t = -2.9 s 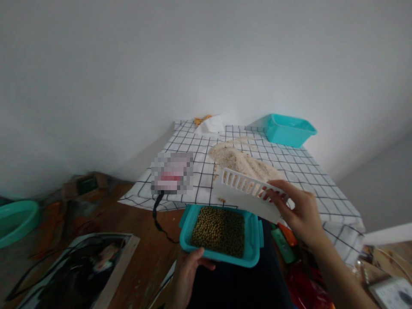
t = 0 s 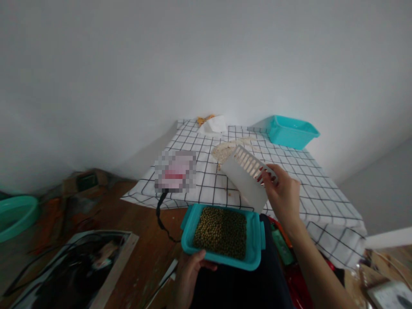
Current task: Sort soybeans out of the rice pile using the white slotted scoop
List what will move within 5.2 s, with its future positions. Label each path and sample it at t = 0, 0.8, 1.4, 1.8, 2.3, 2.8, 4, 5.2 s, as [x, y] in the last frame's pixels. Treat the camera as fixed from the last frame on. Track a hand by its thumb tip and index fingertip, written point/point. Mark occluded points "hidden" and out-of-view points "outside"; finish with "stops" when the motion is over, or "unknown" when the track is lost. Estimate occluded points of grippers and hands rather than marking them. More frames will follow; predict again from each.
white slotted scoop: [249, 177] [249, 175] [248, 174] [247, 175] [244, 171] [236, 168] [231, 181] [232, 195]
right hand: [263, 171]/[260, 172] [263, 170]/[259, 169] [261, 169]/[258, 168] [261, 170]/[257, 168] [257, 165]/[254, 164] [250, 164]/[247, 162] [247, 176]/[241, 176] [254, 190]/[248, 192]

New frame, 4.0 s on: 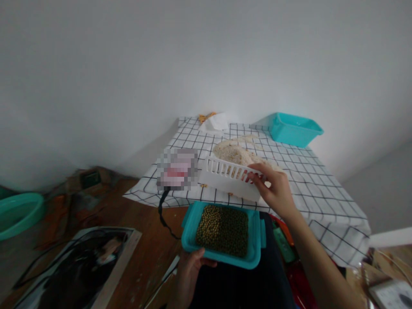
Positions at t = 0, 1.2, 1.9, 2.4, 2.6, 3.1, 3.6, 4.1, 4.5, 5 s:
white slotted scoop: [233, 179] [234, 193] [263, 176] [283, 188] [285, 191] [286, 202] [287, 208] [299, 208] [289, 212] [322, 205]
teal container of beans: [223, 233] [222, 233] [225, 234] [235, 232] [240, 232] [245, 232] stops
left hand: [205, 246]/[202, 245] [207, 247]/[202, 241] [212, 249]/[206, 239] [223, 242]/[219, 236] [225, 243]/[224, 240] [231, 242]/[230, 241] [230, 244]/[227, 240] [230, 244]/[229, 243] [229, 244]/[230, 245] [229, 244]/[228, 246]
right hand: [249, 174]/[243, 174] [256, 188]/[250, 191] [288, 179]/[284, 176] [312, 195]/[306, 191] [315, 197]/[309, 194] [316, 209]/[304, 206] [322, 218]/[307, 213] [326, 219]/[315, 215] [322, 223]/[308, 220] [356, 218]/[350, 212]

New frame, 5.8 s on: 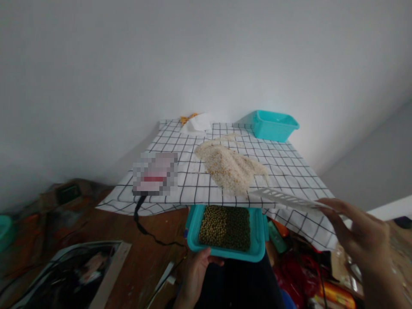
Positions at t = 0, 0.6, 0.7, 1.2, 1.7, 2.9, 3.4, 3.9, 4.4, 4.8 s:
white slotted scoop: [291, 201] [281, 206] [277, 198] [228, 156] [216, 162] [219, 176] [223, 183] [218, 186] [216, 186] [212, 190]
teal container of beans: [227, 231] [226, 230] [227, 230] [227, 233] [228, 233] hidden [214, 235] stops
left hand: [213, 246]/[210, 242] [213, 246]/[211, 243] [213, 246]/[211, 244] [209, 246]/[204, 228] [209, 247]/[206, 229] unknown
right hand: [321, 211]/[315, 207] [308, 214]/[298, 211] [299, 203]/[291, 199] [246, 153]/[239, 151] [235, 158]/[226, 159] [241, 175]/[233, 175] [240, 184]/[235, 181] [236, 189]/[230, 187] [236, 190]/[229, 188] [232, 194]/[221, 192]

